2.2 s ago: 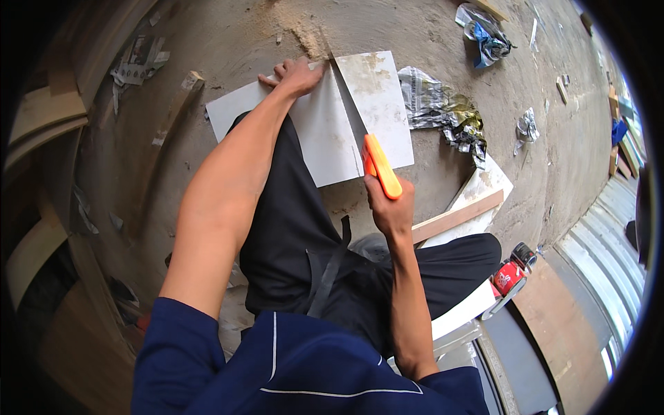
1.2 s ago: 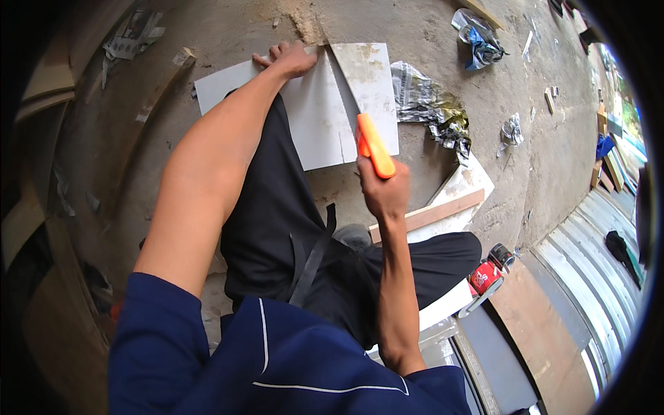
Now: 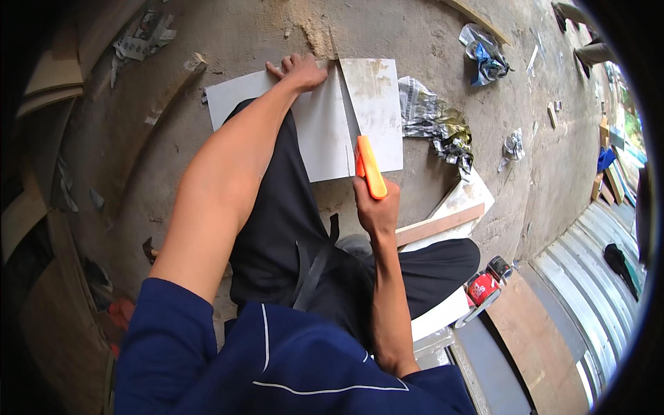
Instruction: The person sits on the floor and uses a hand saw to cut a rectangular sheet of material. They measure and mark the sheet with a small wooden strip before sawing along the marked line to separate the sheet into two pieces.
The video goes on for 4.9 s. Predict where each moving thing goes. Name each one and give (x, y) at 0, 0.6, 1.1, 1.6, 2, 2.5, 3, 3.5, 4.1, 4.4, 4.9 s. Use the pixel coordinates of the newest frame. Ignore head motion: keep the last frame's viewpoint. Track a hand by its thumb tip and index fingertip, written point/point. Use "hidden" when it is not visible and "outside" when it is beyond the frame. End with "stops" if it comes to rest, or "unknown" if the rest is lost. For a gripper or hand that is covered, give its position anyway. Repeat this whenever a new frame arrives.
hand saw with orange handle: (362, 140) (364, 104) (371, 163) (357, 146) (369, 136) (364, 131) (365, 99) (362, 104) (361, 168) (361, 108) (356, 126)
left hand: (329, 68)/(308, 60) (332, 71)/(314, 61) (328, 67)/(309, 58) (328, 74)/(310, 57) (310, 151)/(311, 76) (315, 160)/(315, 81) unknown
right hand: (357, 166)/(361, 177) (359, 141)/(363, 155) (364, 196)/(366, 204) (355, 184)/(358, 196) (370, 172)/(370, 180) (357, 166)/(360, 174) (358, 143)/(363, 155) (355, 145)/(361, 156) (355, 195)/(359, 205) (354, 148)/(358, 156) (349, 171)/(354, 176)

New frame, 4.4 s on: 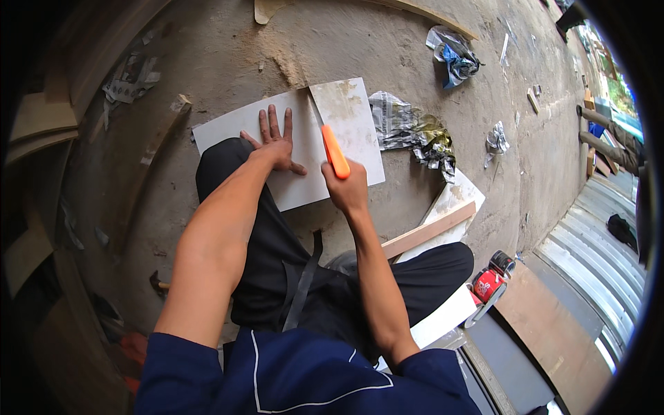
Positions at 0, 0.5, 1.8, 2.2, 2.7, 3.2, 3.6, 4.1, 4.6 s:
hand saw with orange handle: (326, 130) (324, 148) (354, 174) (359, 190) (342, 177) (330, 139) (327, 145) (326, 121) (336, 122)
left hand: (302, 176)/(283, 111) (300, 176)/(279, 111) (304, 168)/(277, 108) (302, 168)/(275, 108) (294, 169)/(280, 109) (297, 168)/(287, 105) (292, 169)/(286, 105) (301, 201)/(293, 133) (293, 197)/(302, 137)
right hand: (325, 168)/(331, 176) (324, 191)/(330, 195) (355, 211)/(357, 214) (361, 226)/(363, 226) (345, 217)/(352, 219) (335, 178)/(342, 186) (329, 183)/(337, 188) (328, 153)/(331, 161) (336, 154)/(340, 165)

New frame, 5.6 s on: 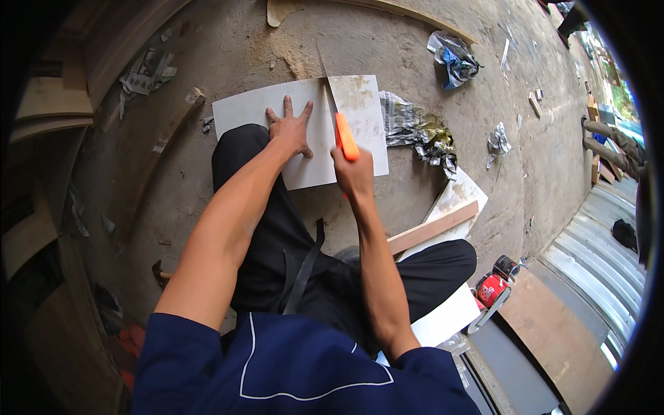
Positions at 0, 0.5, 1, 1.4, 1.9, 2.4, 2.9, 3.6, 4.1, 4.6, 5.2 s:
hand saw with orange handle: (339, 117) (340, 145) (340, 165) (339, 160) (342, 172) (339, 151) (340, 128) (343, 172) (345, 180) (340, 161) (335, 102)
right hand: (335, 151)/(340, 163) (335, 173)/(339, 183) (333, 188)/(338, 197) (335, 185)/(341, 194) (336, 195)/(342, 203) (335, 180)/(341, 190) (336, 164)/(341, 174) (336, 194)/(341, 203) (336, 198)/(342, 207) (334, 189)/(340, 199) (330, 139)/(336, 149)

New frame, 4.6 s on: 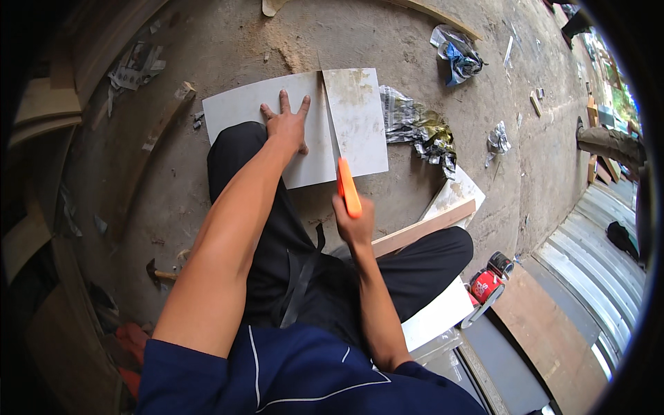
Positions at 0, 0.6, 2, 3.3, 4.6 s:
hand saw with orange handle: (342, 162) (339, 99) (333, 147) (344, 144) (344, 146)
right hand: (335, 191)/(341, 200) (332, 137)/(338, 149) (326, 180)/(332, 188) (338, 180)/(343, 190) (336, 179)/(342, 188)

